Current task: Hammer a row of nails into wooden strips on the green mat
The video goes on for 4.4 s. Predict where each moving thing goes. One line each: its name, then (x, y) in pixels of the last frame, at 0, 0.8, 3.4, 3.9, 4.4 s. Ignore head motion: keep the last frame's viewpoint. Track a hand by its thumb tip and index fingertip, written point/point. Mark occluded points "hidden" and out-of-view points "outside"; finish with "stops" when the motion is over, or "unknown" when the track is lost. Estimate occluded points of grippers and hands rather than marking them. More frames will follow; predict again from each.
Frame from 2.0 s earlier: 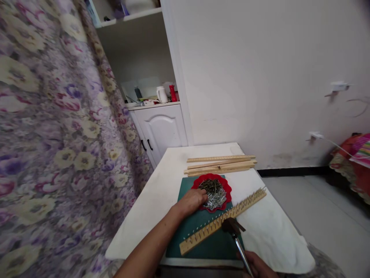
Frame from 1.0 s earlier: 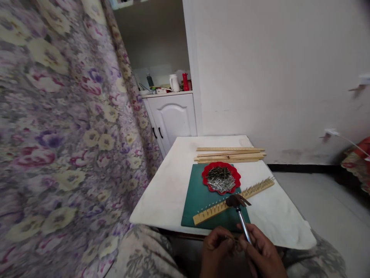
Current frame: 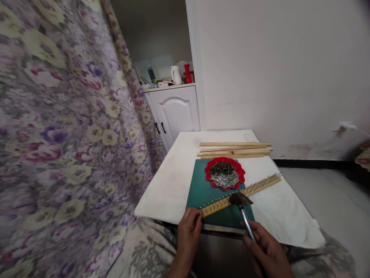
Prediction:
claw hammer: (247, 224) (217, 233) (259, 222) hidden hidden
metal nail: hidden hidden (250, 239) (199, 216) (195, 214)
left hand: (201, 215)/(204, 216) (200, 217)/(203, 223) (250, 241)/(249, 243) (201, 218)/(202, 221) (194, 214)/(197, 216)
right hand: (245, 234)/(241, 225) (219, 250)/(209, 235) (255, 237)/(253, 224) unknown

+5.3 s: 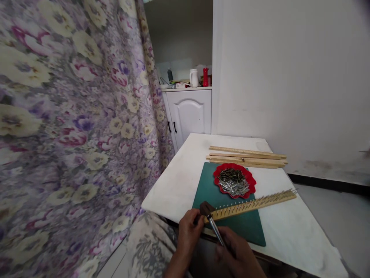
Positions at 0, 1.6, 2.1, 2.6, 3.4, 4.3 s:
claw hammer: (217, 232) hidden hidden hidden (269, 236) (268, 238)
metal nail: hidden hidden hidden hidden (252, 245) (204, 216)
left hand: (201, 216)/(204, 218) (227, 187)/(230, 190) (227, 185)/(227, 189) (235, 193)/(237, 196) (252, 247)/(251, 248) (204, 220)/(205, 222)

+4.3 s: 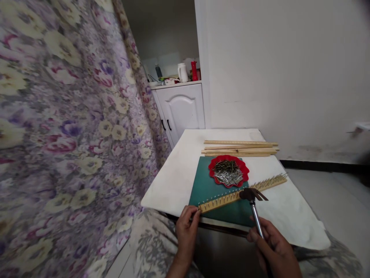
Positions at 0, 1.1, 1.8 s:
claw hammer: (257, 222) (237, 225) (213, 227)
right hand: (252, 230)/(251, 220) (235, 238)/(231, 227) (217, 244)/(204, 226)

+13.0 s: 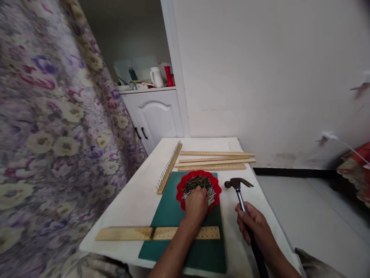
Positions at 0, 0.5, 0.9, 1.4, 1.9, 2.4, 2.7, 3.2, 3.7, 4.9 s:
claw hammer: (243, 208) (243, 213) (242, 215) (243, 220) (239, 225) (244, 225) (243, 225) (243, 232) (241, 246) (241, 228)
left hand: (206, 198)/(206, 198) (202, 195)/(203, 197) (199, 194)/(201, 199) (221, 218)/(219, 221) (224, 223)/(221, 223) (214, 225)/(215, 228) (215, 226)/(217, 229) (215, 228)/(218, 231) (214, 228)/(216, 235) (210, 235)/(210, 226)
right hand: (239, 209)/(238, 214) (238, 212)/(238, 217) (235, 216)/(236, 217) (232, 220)/(235, 217) (229, 226)/(232, 223) (236, 225)/(236, 225) (236, 226)/(237, 226) (241, 235)/(237, 236) (242, 257)/(237, 257) (240, 234)/(236, 234)

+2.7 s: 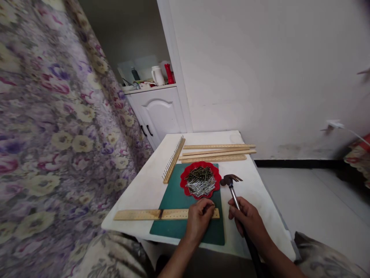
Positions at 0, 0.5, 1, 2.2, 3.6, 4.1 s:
claw hammer: (237, 205) (236, 209) (233, 220) (234, 206) (238, 203) (240, 206)
left hand: (213, 207)/(215, 209) (213, 209)/(216, 211) (213, 209)/(214, 214) (209, 215)/(209, 208) (207, 193)/(209, 197) (228, 220)/(224, 218)
right hand: (230, 205)/(231, 206) (234, 211)/(231, 213) (233, 227)/(230, 229) (233, 210)/(230, 212) (232, 207)/(233, 205) (234, 208)/(234, 206)

